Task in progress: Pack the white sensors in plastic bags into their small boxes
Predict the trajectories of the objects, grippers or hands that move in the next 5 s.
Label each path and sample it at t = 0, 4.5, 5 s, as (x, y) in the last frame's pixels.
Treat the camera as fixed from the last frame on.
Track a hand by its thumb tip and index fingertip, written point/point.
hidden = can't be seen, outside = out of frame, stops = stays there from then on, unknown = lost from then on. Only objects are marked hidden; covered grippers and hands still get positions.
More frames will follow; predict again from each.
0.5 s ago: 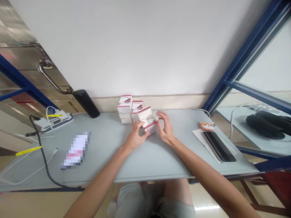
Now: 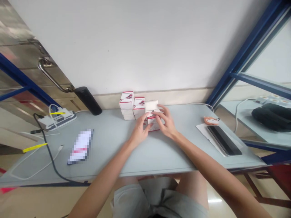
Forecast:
right hand: (157, 118)/(152, 114) (161, 118)/(163, 114) (162, 118)/(164, 114)

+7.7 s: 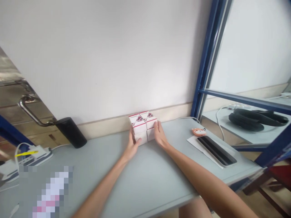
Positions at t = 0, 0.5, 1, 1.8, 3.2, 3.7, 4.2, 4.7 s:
small red and white box: (149, 118) (175, 112) (174, 113) (173, 114) (166, 117) stops
small red and white box: (138, 122) (163, 113) (163, 114) (164, 114) (159, 115) (125, 138) (133, 140) (136, 137)
stack of small red and white boxes: (145, 133) (169, 124) (168, 125) (168, 126) (164, 128) stops
right hand: (156, 122)/(153, 120) (181, 116)/(176, 117) (180, 116)/(178, 115) (181, 118)/(180, 117) (160, 123)/(157, 119) (134, 148)/(135, 137) (140, 141)/(137, 136) (148, 133)/(143, 127)

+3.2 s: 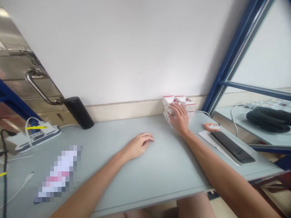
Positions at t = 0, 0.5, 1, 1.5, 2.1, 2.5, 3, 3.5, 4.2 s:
small red and white box: (171, 103) (133, 123) (142, 126) (145, 123) stops
left hand: (149, 141)/(155, 143) (139, 124)/(131, 119) (146, 133)/(138, 118) (143, 132)/(143, 121) (139, 131)/(140, 117) stops
right hand: (171, 112)/(169, 107) (144, 133)/(145, 123) (151, 127)/(148, 121) (159, 120)/(155, 113) (150, 124)/(151, 124) (147, 126)/(147, 124) (172, 107)/(172, 106) (176, 107)/(174, 106) (147, 132)/(144, 129)

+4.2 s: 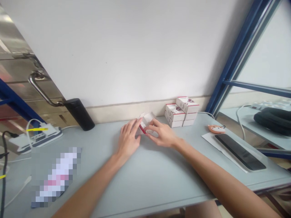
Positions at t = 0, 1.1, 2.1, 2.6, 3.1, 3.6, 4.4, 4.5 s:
small red and white box: (145, 124) (145, 122) (143, 130) (144, 127) (135, 126) (130, 125) (126, 128) (126, 128)
white sensor: hidden hidden hidden (152, 122) (159, 119) (157, 122) (149, 134) (150, 133)
clear plastic bag: hidden hidden hidden (155, 121) (161, 118) (159, 120) (154, 125) (161, 119)
left hand: (137, 134)/(142, 120) (137, 132)/(140, 118) (141, 135)/(145, 123) (142, 134)/(145, 121) (135, 129)/(134, 119) (134, 128)/(129, 122) (144, 130)/(150, 130) (146, 133)/(150, 131)
right hand: (147, 135)/(144, 131) (177, 109)/(174, 106) (152, 129)/(152, 129) (162, 121)/(158, 121) (170, 114)/(168, 114) (168, 114)/(168, 115) (165, 111)/(166, 111) (174, 107)/(174, 107)

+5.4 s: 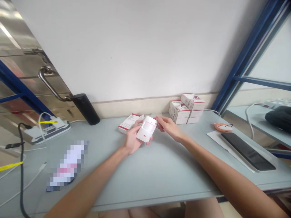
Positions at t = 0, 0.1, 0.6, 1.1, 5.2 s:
white sensor: (147, 130) (148, 130) (151, 136) (149, 139) (149, 139)
left hand: (143, 125)/(146, 120) (144, 124)/(151, 122) (147, 130)/(157, 136) (146, 132)/(156, 138) (145, 132)/(155, 137)
right hand: (157, 117)/(153, 123) (157, 115)/(156, 123) (195, 92)/(188, 101) (211, 91)/(202, 99) unknown

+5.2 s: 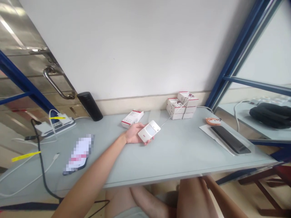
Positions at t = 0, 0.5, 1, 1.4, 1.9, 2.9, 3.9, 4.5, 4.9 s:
white sensor: (149, 131) (149, 132) (148, 130) (148, 130) (149, 131) (136, 115) (146, 125) (148, 127) (146, 123)
clear plastic bag: (155, 116) (155, 116) (155, 116) (155, 116) (155, 116) (155, 114) (159, 109) (160, 112) (149, 109)
left hand: (146, 126)/(154, 130) (146, 125)/(154, 130) (145, 124)/(152, 129) (145, 125)/(151, 128) (146, 126)/(153, 127) (131, 115)/(139, 111) (142, 122)/(149, 120) (145, 123)/(152, 121) (144, 120)/(147, 117)

